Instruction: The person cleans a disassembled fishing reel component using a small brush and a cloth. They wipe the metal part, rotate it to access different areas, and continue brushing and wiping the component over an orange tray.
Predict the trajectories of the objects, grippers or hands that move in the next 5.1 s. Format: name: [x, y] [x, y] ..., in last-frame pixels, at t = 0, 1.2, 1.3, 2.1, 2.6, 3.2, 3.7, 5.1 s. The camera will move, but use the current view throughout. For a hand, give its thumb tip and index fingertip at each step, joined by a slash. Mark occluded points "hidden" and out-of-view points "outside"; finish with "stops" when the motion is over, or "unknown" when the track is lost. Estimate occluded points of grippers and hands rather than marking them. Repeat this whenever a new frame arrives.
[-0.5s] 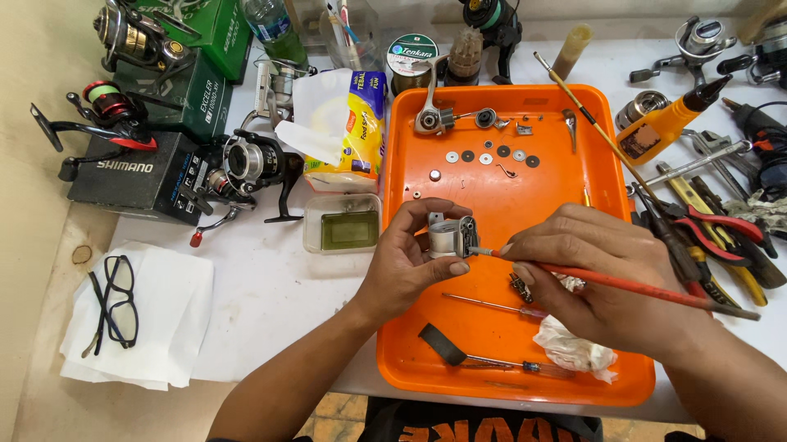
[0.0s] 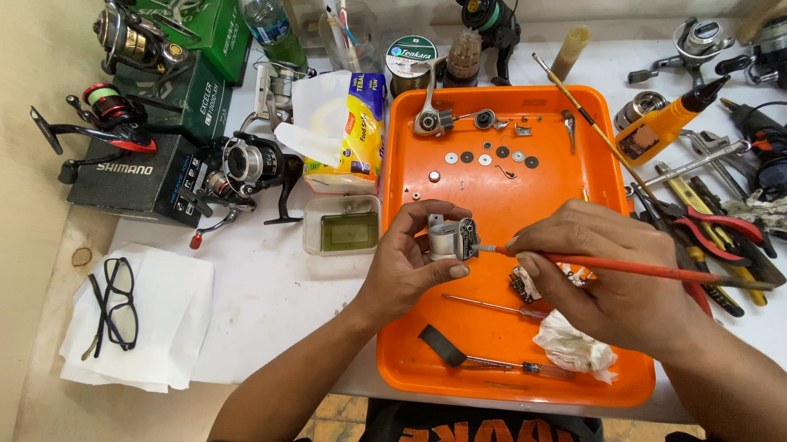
small red-handled brush: [621, 266] [620, 262] [621, 259] [627, 236] [628, 233] [628, 258] [626, 275] [552, 194]
left hand: [467, 266]/[454, 216] [471, 273]/[454, 217] [471, 273]/[454, 217] [468, 269]/[452, 216] [464, 270]/[450, 211] [461, 270]/[450, 212] [462, 270]/[452, 213] [446, 255]/[432, 193]
right hand: [526, 253]/[515, 247] [523, 253]/[517, 247] [522, 253]/[516, 247] [523, 238]/[525, 232] [546, 233]/[529, 227] [534, 260]/[530, 246] [515, 269]/[525, 262] [583, 195]/[529, 159]

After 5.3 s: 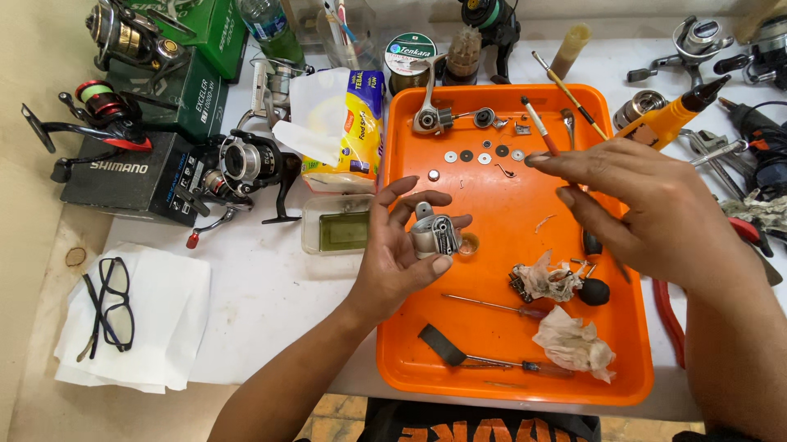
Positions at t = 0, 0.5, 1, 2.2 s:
small red-handled brush: [574, 183] [564, 174] [529, 241] [523, 255]
left hand: [445, 259]/[418, 187] [444, 252]/[406, 175] stops
right hand: [567, 193]/[536, 161] [556, 180]/[539, 165] [517, 244]/[519, 237] [524, 262]/[523, 242]

